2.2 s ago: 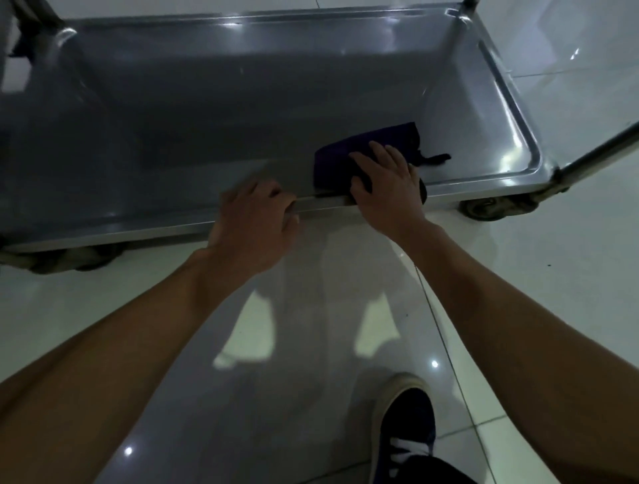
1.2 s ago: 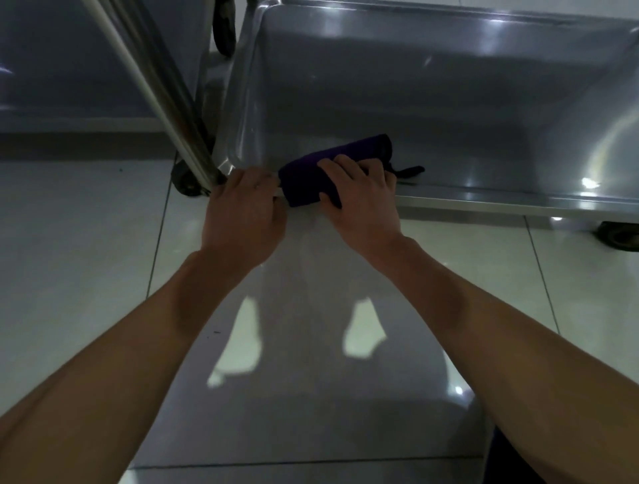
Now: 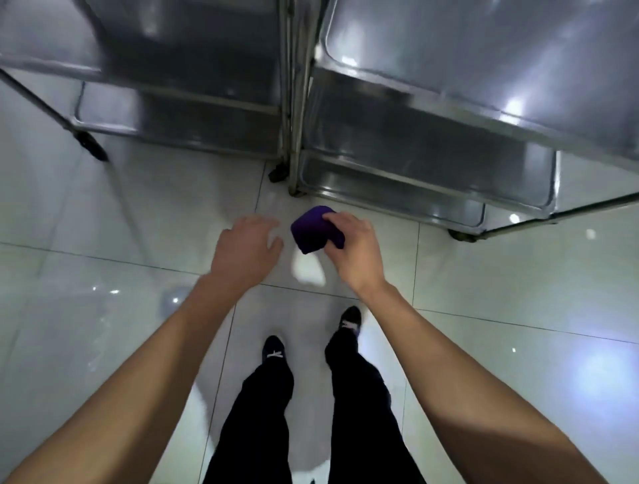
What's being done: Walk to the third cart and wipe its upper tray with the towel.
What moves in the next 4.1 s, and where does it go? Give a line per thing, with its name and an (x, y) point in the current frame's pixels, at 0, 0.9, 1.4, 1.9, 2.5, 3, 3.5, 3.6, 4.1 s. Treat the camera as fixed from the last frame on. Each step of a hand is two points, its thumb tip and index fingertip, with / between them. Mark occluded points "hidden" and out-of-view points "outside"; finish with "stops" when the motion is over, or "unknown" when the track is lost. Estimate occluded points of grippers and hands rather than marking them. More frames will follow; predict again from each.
purple towel: (318, 230) (304, 163) (122, 43) outside outside outside outside outside outside
left hand: (278, 236)/(275, 220) (231, 188)/(218, 163) (40, 81)/(44, 75) outside outside outside outside outside outside
right hand: (329, 242)/(325, 217) (325, 184)/(314, 144) (148, 65)/(124, 17) outside outside outside outside outside outside

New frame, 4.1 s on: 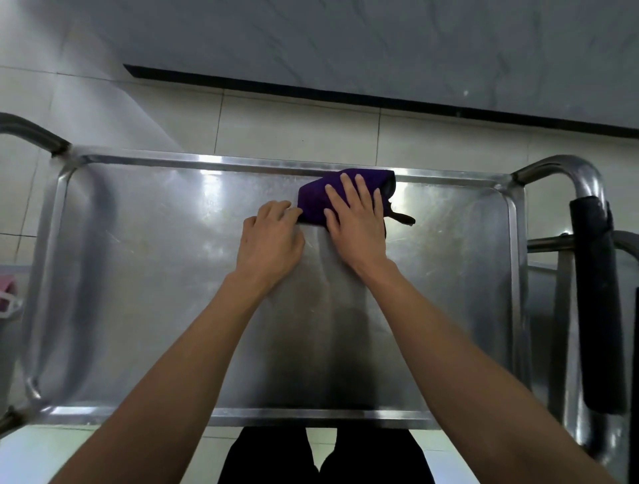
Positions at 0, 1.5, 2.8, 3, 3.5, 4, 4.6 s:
purple towel: (346, 199) (428, 235) (399, 271) (457, 268) (491, 293) (465, 303) (319, 279)
left hand: (296, 232)/(295, 213) (321, 252)/(318, 233) (337, 267)/(336, 253) (383, 281)/(383, 263) (403, 301)/(397, 282) (375, 308)/(371, 286) (258, 322)/(259, 298)
right hand: (330, 209)/(334, 185) (409, 239)/(415, 215) (384, 283)/(387, 256) (443, 276)/(447, 250) (474, 301)/(478, 276) (445, 308)/(453, 282) (299, 289)/(301, 261)

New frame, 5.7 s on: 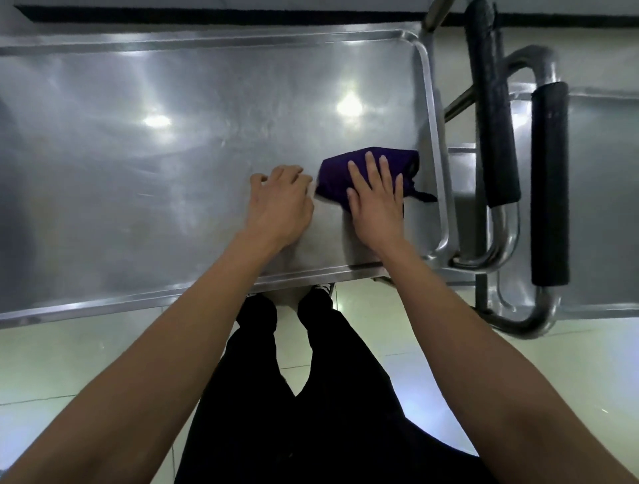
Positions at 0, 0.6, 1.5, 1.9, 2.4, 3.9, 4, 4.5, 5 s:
purple towel: (368, 178) (414, 197) (282, 205) (230, 214) (284, 245) (318, 233) (305, 231) (237, 198) (183, 104)
left hand: (304, 195)/(305, 180) (330, 210)/(331, 188) (188, 238)/(196, 218) (160, 252)/(168, 226) (220, 246)/(227, 226) (228, 268)/(235, 254) (200, 273)/(208, 260) (107, 246)/(118, 224) (69, 159)/(79, 140)
right hand: (354, 189)/(356, 163) (398, 209)/(401, 184) (262, 217)/(265, 189) (214, 231)/(212, 201) (270, 266)/(266, 236) (293, 248)/(298, 218) (280, 245)/(287, 217) (221, 206)/(226, 185) (162, 109)/(168, 92)

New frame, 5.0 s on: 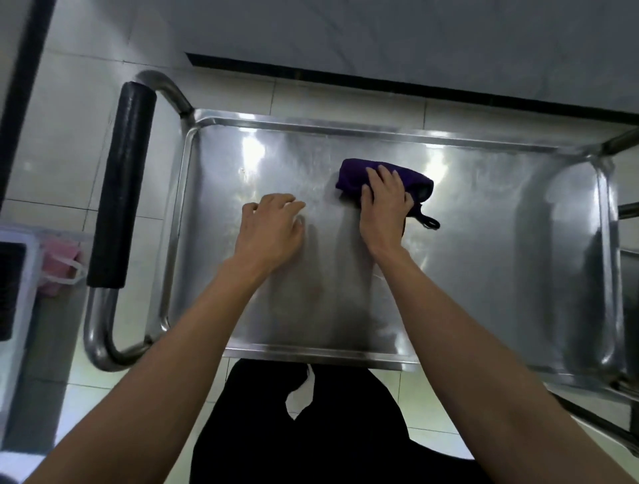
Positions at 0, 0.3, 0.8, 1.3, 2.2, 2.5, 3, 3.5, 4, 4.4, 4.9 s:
purple towel: (385, 184) (375, 166) (352, 154) (263, 145) (304, 166) (380, 186) (348, 193) (244, 189) (230, 195) (338, 223) (384, 237)
left hand: (296, 218)/(299, 201) (277, 200)/(281, 181) (227, 196)/(227, 178) (208, 215)/(206, 193) (256, 216)/(260, 199) (294, 220)/(296, 209) (273, 230)/(276, 202) (201, 257)/(196, 238) (205, 264)/(204, 248) (280, 269)/(283, 250) (307, 276)/(310, 259)
right hand: (370, 185)/(372, 170) (363, 170)/(372, 156) (335, 162)/(346, 144) (245, 157)/(253, 134) (297, 184)/(299, 162) (371, 202)/(377, 180) (336, 207)/(338, 185) (232, 202)/(232, 182) (226, 214)/(222, 192) (331, 239)/(329, 216) (377, 253)/(375, 228)

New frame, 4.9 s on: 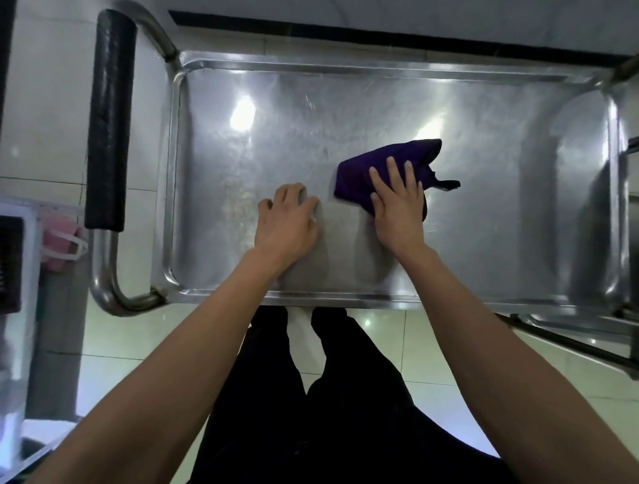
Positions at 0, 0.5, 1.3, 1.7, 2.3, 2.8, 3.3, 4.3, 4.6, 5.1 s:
purple towel: (386, 177) (299, 177) (234, 182) (356, 204) (338, 225) (245, 207) (192, 202) (366, 257) (323, 258) (227, 247)
left hand: (309, 218)/(311, 203) (217, 218)/(212, 196) (195, 231)/(179, 200) (297, 236)/(293, 215) (258, 252)/(253, 231) (185, 254)/(165, 225) (161, 251)/(142, 218) (281, 289)/(280, 269) (239, 292)/(233, 273) (181, 295)/(160, 255)
right hand: (379, 193)/(376, 169) (290, 196)/(285, 170) (233, 207)/(224, 182) (351, 225)/(346, 199) (330, 248)/(323, 222) (240, 231)/(230, 204) (191, 230)/(178, 206) (361, 281)/(352, 253) (320, 282)/(307, 256) (225, 276)/(206, 251)

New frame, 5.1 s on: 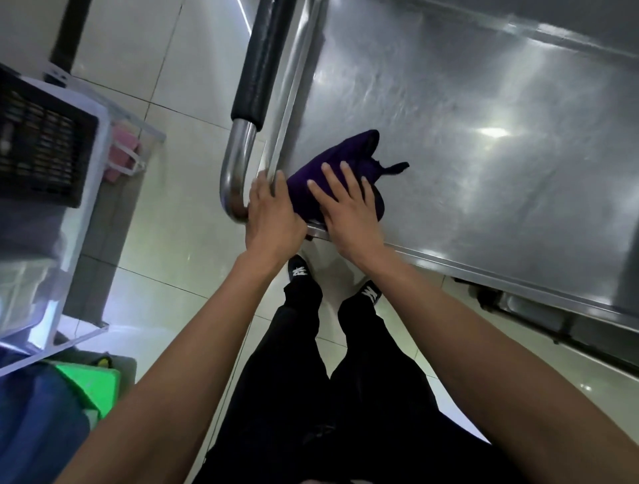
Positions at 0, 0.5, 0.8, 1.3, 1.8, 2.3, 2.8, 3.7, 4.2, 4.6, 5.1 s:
purple towel: (336, 180) (338, 190) (387, 202) (501, 216) (510, 215) (588, 178) outside outside outside outside outside
left hand: (286, 215)/(275, 170) (282, 212)/(275, 161) (332, 221)/(332, 194) (447, 230)/(441, 212) (456, 194)/(455, 179) (527, 164)/(530, 147) outside outside outside outside (613, 183)/(615, 159)
right hand: (326, 209)/(314, 179) (329, 220)/(317, 193) (379, 229)/(369, 201) (491, 240)/(489, 213) (486, 237)/(498, 203) (579, 197)/(592, 172) outside outside outside outside outside

